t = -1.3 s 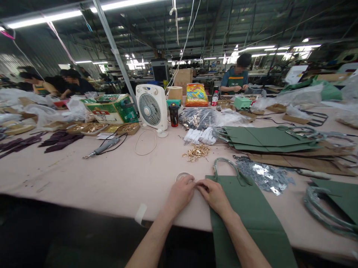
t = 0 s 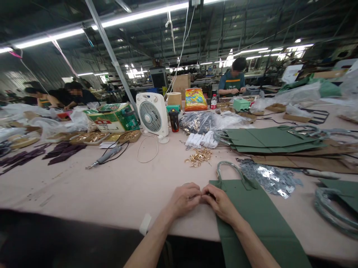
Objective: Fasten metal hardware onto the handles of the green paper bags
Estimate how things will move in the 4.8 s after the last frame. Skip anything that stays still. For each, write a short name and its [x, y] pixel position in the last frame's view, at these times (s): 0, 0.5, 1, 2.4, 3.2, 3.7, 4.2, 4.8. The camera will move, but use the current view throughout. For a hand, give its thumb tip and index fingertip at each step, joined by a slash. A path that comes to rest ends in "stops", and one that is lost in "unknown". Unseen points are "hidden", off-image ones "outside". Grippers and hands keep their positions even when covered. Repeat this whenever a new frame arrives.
left hand: [199, 198]/[203, 200] [174, 166]/[176, 165] [173, 178]/[178, 177] [239, 184]/[234, 178] [243, 182]/[243, 180] [243, 183]/[242, 181] [242, 182]/[241, 181] [238, 181]/[241, 184]
right hand: [204, 195]/[204, 199] [232, 177]/[233, 178] [224, 179]/[223, 181] [252, 182]/[248, 179] [251, 184]/[248, 180] [250, 184]/[250, 184] [248, 184]/[248, 184] [248, 184]/[245, 180]

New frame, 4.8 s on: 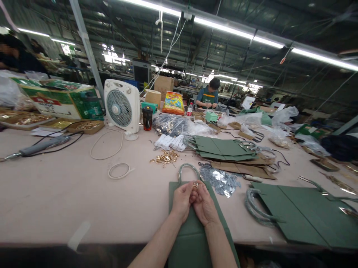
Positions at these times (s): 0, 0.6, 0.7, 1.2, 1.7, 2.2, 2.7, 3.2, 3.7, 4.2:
left hand: [193, 183]/[196, 187] [192, 183]/[195, 191] [192, 183]/[195, 190] [197, 186]/[195, 190] [195, 184]/[194, 192] [201, 190]/[198, 184] [196, 189]/[196, 180] [197, 190]/[197, 186] [197, 191]/[196, 188] [199, 194]/[201, 190]
right hand: [201, 186]/[199, 183] [195, 191]/[196, 185] [195, 191]/[196, 185] [199, 188]/[196, 185] [199, 189]/[196, 185] [202, 187]/[197, 187] [201, 190]/[199, 186] [201, 191]/[199, 192] stops

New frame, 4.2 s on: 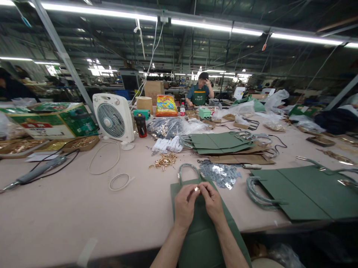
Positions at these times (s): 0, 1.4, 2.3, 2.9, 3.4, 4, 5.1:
green bag with handles: [204, 225] [198, 225] [202, 217] [201, 216] [201, 215] [202, 216] [204, 216]
gold metal clasp: [197, 189] [199, 187] [195, 181] [192, 180] [191, 180] hidden hidden
left hand: [198, 190]/[199, 187] [186, 189]/[178, 179] [185, 184]/[194, 186] stops
right hand: [202, 187]/[198, 188] [204, 186]/[203, 183] [202, 181]/[201, 178] [202, 184]/[198, 177] [200, 184]/[196, 178] [200, 186]/[194, 182] [200, 187]/[193, 183]

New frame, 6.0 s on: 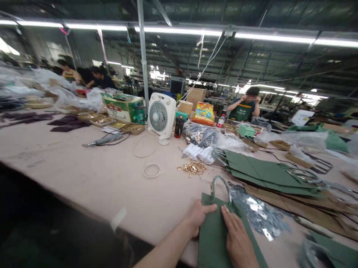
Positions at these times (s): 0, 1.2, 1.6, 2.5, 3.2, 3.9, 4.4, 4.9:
green bag with handles: [224, 238] [216, 217] [216, 225] [229, 254] [230, 255] [230, 245] [222, 233] [222, 219]
small gold metal pin: hidden hidden [212, 174] [221, 207] [211, 204] [204, 201] [200, 206] [189, 190]
left hand: [218, 207]/[220, 207] [202, 206]/[201, 204] [200, 201]/[200, 190] [204, 197]/[203, 191] [204, 197]/[204, 190] [205, 198]/[207, 194] [195, 201]/[198, 199] [194, 197]/[198, 197]
right hand: [232, 230]/[222, 208] [199, 173]/[198, 175] [213, 174]/[213, 169] [224, 212]/[223, 210] [211, 207]/[212, 205] [206, 205]/[205, 203] [201, 178]/[199, 178] [188, 175]/[187, 173]

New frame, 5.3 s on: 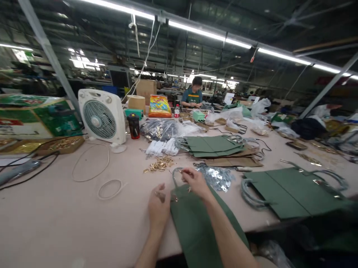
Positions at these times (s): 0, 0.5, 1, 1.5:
small gold metal pin: [181, 171] [206, 200] [204, 200] [205, 191]
left hand: [168, 191]/[164, 185] [171, 191]/[173, 180] [192, 181]/[199, 181] [206, 183]/[205, 181]
right hand: [183, 173]/[179, 173] [210, 197]/[205, 195] [207, 201]/[203, 199] [208, 192]/[205, 192]

